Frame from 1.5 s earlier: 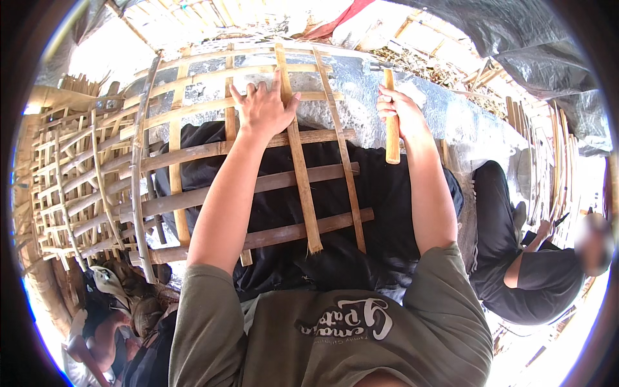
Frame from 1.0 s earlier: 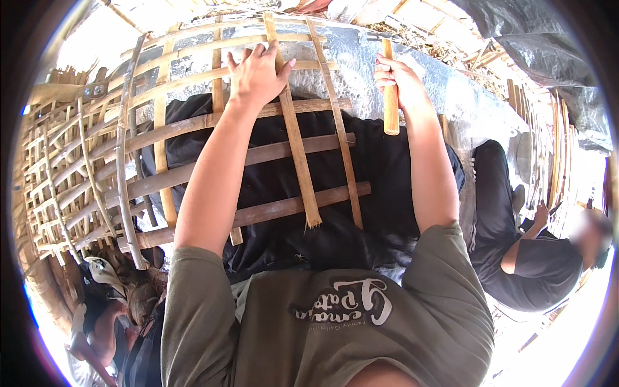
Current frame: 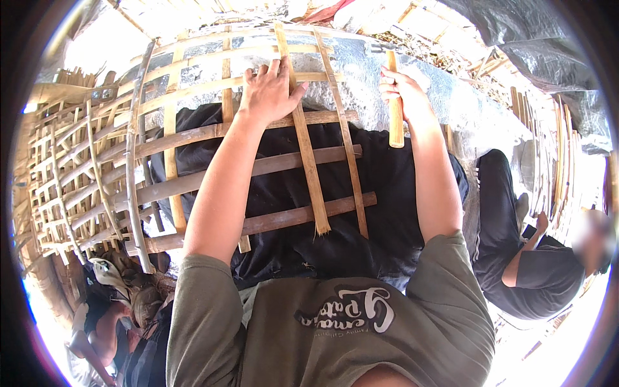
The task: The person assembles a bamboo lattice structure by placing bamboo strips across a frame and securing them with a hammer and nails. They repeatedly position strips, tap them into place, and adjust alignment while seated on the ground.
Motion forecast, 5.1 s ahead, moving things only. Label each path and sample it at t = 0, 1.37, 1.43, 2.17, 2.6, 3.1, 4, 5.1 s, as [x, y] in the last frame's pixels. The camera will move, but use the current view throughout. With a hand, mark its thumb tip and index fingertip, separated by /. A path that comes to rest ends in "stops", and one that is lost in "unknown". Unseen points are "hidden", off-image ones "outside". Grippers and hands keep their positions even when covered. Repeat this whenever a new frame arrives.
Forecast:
wooden-handled hammer: [394, 95] [389, 102] [390, 103] [389, 111] [383, 111] [376, 104] [378, 96] [386, 97]
bamboo lattice frame: [244, 134] [242, 134] [242, 133] [245, 133] [240, 138] [237, 143] [240, 144] [241, 146]
loose bamboo strip: [301, 126] [301, 130] [302, 129] [293, 131] [289, 137] [289, 145] [295, 147] [294, 149]
left hand: [304, 84]/[283, 56] [303, 87]/[283, 58] [302, 87]/[284, 57] [302, 83]/[291, 46] [303, 100]/[296, 59] [303, 111]/[295, 76] [309, 111]/[299, 75] [312, 111]/[299, 74]
right hand: [383, 68]/[383, 74] [380, 76]/[382, 83] [378, 79]/[379, 85] [378, 93]/[379, 95] [373, 90]/[372, 94] [364, 84]/[363, 87] [366, 77]/[367, 79] [376, 76]/[373, 77]

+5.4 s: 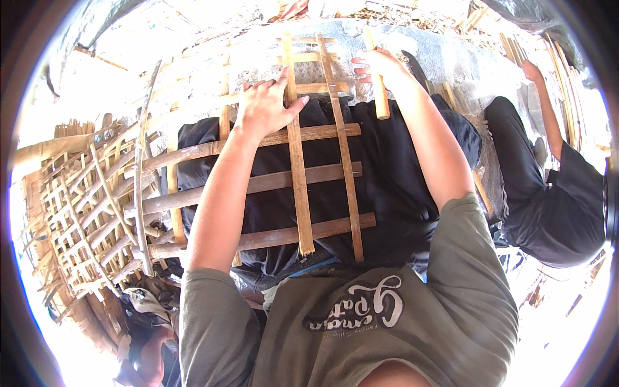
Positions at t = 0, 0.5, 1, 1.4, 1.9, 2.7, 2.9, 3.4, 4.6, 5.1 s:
bamboo lattice frame: [246, 150] [247, 148] [246, 148] [246, 149] [247, 147] [233, 103] [238, 105] [242, 138] [242, 140] [238, 130]
loose bamboo strip: [295, 141] [296, 141] [297, 140] [296, 141] [297, 140] [250, 96] [265, 102] [298, 131] [298, 132] [285, 125]
left hand: [304, 100]/[284, 68] [304, 97]/[285, 68] [307, 100]/[276, 76] [305, 100]/[277, 83] [301, 97]/[279, 78] [261, 38]/[247, 33] [265, 47]/[243, 39] [295, 88]/[273, 77] [291, 77]/[277, 82] [286, 68]/[275, 74]

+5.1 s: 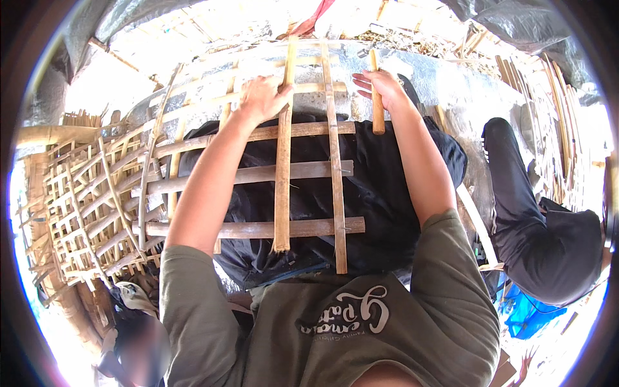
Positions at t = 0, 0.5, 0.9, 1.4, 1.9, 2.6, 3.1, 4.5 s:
wooden-handled hammer: [376, 89] [377, 86] [374, 88] [370, 85] [374, 78] [399, 73] [399, 74] [382, 81]
bamboo lattice frame: [242, 140] [240, 121] [240, 136] [241, 142] [223, 105] [173, 106] [210, 132] [225, 127]
loose bamboo strip: [284, 139] [273, 114] [286, 132] [288, 146] [261, 109] [205, 112] [242, 137] [246, 147]
left hand: [290, 87]/[279, 91] [281, 60]/[271, 63] [295, 85]/[282, 82] [305, 103]/[291, 100] [289, 52]/[272, 52] [245, 50]/[232, 50] [262, 119]/[248, 115] [290, 118]/[283, 118]
right hand: [363, 70]/[359, 73] [365, 66]/[363, 68] [360, 63]/[357, 65] [353, 65]/[350, 61] [358, 58]/[355, 56] [396, 46]/[391, 45] [394, 47]/[388, 47] [367, 60]/[364, 61]

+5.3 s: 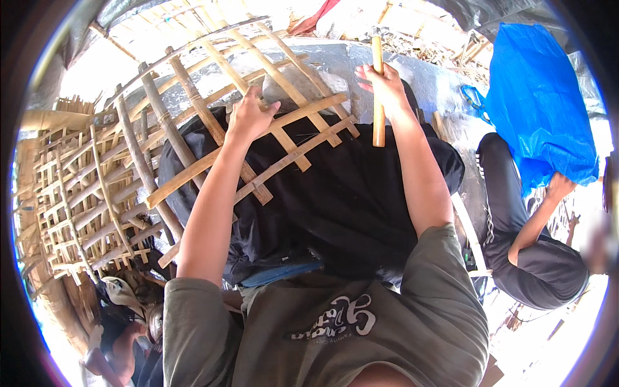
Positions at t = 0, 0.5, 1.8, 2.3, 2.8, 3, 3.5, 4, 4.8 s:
wooden-handled hammer: [378, 88] [378, 88] [385, 114] [400, 102] [371, 101] [358, 101] [352, 100] [348, 96] [344, 93]
bamboo lattice frame: [222, 121] [221, 121] [258, 69] [242, 46] [258, 69] stops
loose bamboo strip: [244, 142] [245, 143] [262, 83] [244, 66] [261, 98] [260, 99] [256, 103] stops
left hand: [279, 105]/[258, 89] [270, 105]/[257, 95] [280, 64]/[273, 53] [273, 47]/[271, 37] [276, 82]/[276, 71] [275, 82]/[275, 71] [277, 81]/[278, 73] [277, 80]/[277, 72] [277, 69]/[276, 65]
right hand: [365, 65]/[362, 68] [363, 66]/[361, 68] [377, 93]/[374, 95] [398, 76]/[394, 78] [360, 85]/[365, 87] [348, 88]/[353, 89] [340, 92]/[348, 93] [339, 91]/[346, 89] [338, 93]/[343, 86]

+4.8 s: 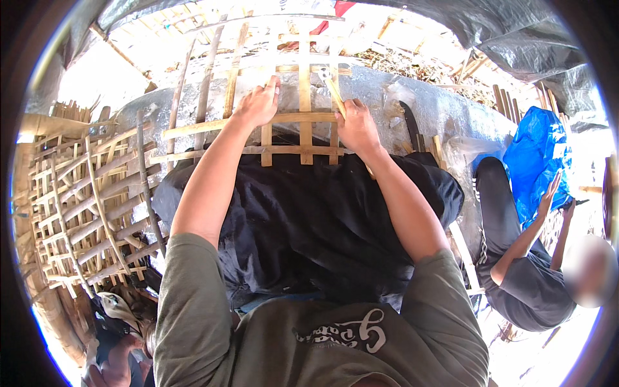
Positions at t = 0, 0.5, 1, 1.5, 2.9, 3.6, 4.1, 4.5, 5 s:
wooden-handled hammer: [345, 116] [341, 113] [339, 112] [341, 111] [338, 110] [332, 108] [332, 112] stops
left hand: [277, 89]/[276, 84] [279, 90]/[266, 72] [280, 93]/[264, 74] [250, 118]/[243, 107] [230, 116]/[214, 117] [228, 111]/[211, 115] [229, 106]/[211, 107] [227, 103]/[213, 89] [222, 90]/[207, 86]

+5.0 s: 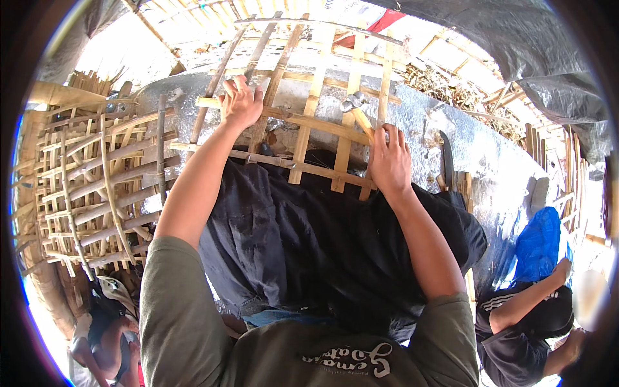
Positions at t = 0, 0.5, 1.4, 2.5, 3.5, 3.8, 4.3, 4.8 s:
wooden-handled hammer: [372, 136] [372, 135] [395, 128] [398, 125] [396, 124] [395, 123] [396, 123] [402, 122]
left hand: [258, 87]/[242, 79] [256, 94]/[239, 76] [254, 102]/[234, 77] [250, 96]/[231, 75] [314, 107]/[309, 80] [338, 121]/[342, 89] [345, 139]/[356, 108] [347, 140]/[358, 105]
right hand: [377, 145]/[379, 134] [375, 143]/[378, 132] [390, 130]/[396, 127] [395, 127]/[401, 126] [393, 129]/[398, 124] [392, 129]/[398, 125] [394, 130]/[400, 125] [397, 127]/[404, 126]

